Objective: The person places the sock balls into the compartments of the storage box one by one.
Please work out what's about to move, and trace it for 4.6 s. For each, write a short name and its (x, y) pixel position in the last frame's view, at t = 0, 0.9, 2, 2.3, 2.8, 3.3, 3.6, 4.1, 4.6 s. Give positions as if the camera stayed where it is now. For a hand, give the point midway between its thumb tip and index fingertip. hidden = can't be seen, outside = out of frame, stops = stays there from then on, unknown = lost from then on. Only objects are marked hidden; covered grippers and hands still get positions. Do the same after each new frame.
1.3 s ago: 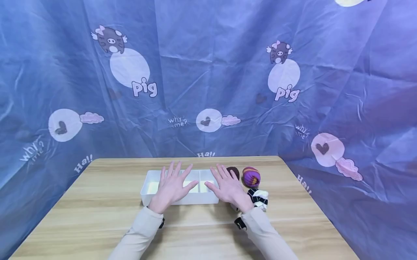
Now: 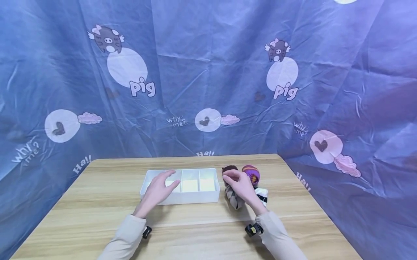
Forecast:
black and white sock ball: (261, 196) (261, 196) (261, 196) (261, 196) (257, 197) (258, 198) (257, 198) (250, 192) (242, 185)
left hand: (180, 177) (150, 183) (146, 186) stops
right hand: (227, 177) (254, 178) (261, 191) (264, 192) (259, 194) (258, 194) (258, 192) (253, 187) (246, 178)

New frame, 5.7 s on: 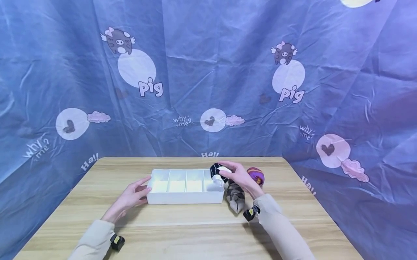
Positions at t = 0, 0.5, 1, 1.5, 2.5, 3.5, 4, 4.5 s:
black and white sock ball: (220, 174) (204, 175) (191, 175) (181, 175) (171, 175) (163, 175) (160, 179) (160, 186)
right hand: (222, 168) (206, 170) (194, 169) (185, 171) (173, 171) (164, 171) (161, 174) (162, 175)

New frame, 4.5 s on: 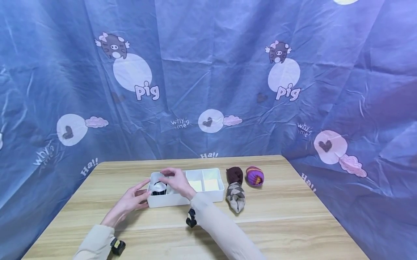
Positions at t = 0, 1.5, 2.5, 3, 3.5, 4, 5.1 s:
right hand: (161, 177) (207, 173) (233, 177) (236, 186) (236, 191) (237, 193) (237, 189)

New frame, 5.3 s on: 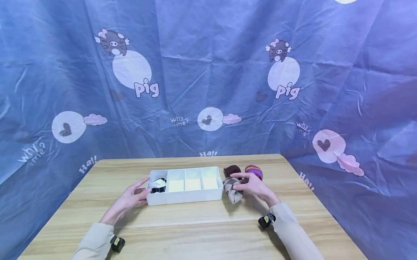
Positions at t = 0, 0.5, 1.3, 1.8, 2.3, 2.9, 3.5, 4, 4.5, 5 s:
gray-brown argyle sock ball: (233, 190) (229, 185) (215, 175) (203, 174) (190, 174) (176, 176) (177, 177) (176, 179) (176, 181) (176, 183)
right hand: (236, 183) (234, 178) (220, 169) (208, 168) (194, 168) (179, 170) (178, 171) (176, 174) stops

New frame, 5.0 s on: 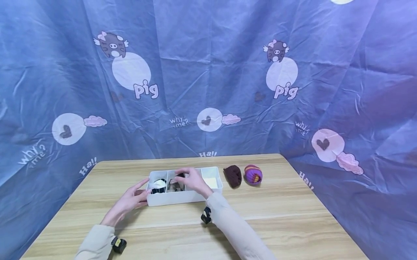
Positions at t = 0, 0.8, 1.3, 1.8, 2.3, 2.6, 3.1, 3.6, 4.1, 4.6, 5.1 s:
dark maroon sock ball: (233, 176) (233, 176) (233, 176) (233, 176) (233, 176) (233, 176) (231, 179) (231, 181) (231, 184) (233, 174) (223, 169)
right hand: (177, 177) (189, 174) (211, 167) (229, 163) (234, 165) (231, 170) (231, 173) (230, 177) (232, 179) (234, 169) (225, 163)

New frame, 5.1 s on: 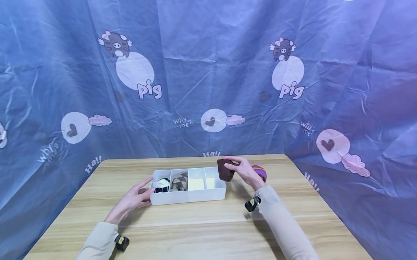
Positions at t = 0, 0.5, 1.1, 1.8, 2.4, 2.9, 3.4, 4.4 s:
dark maroon sock ball: (225, 170) (209, 171) (198, 176) (197, 180) stops
right hand: (228, 163) (211, 164) (198, 169) (195, 173) (200, 168) (209, 168) (226, 165) (255, 162)

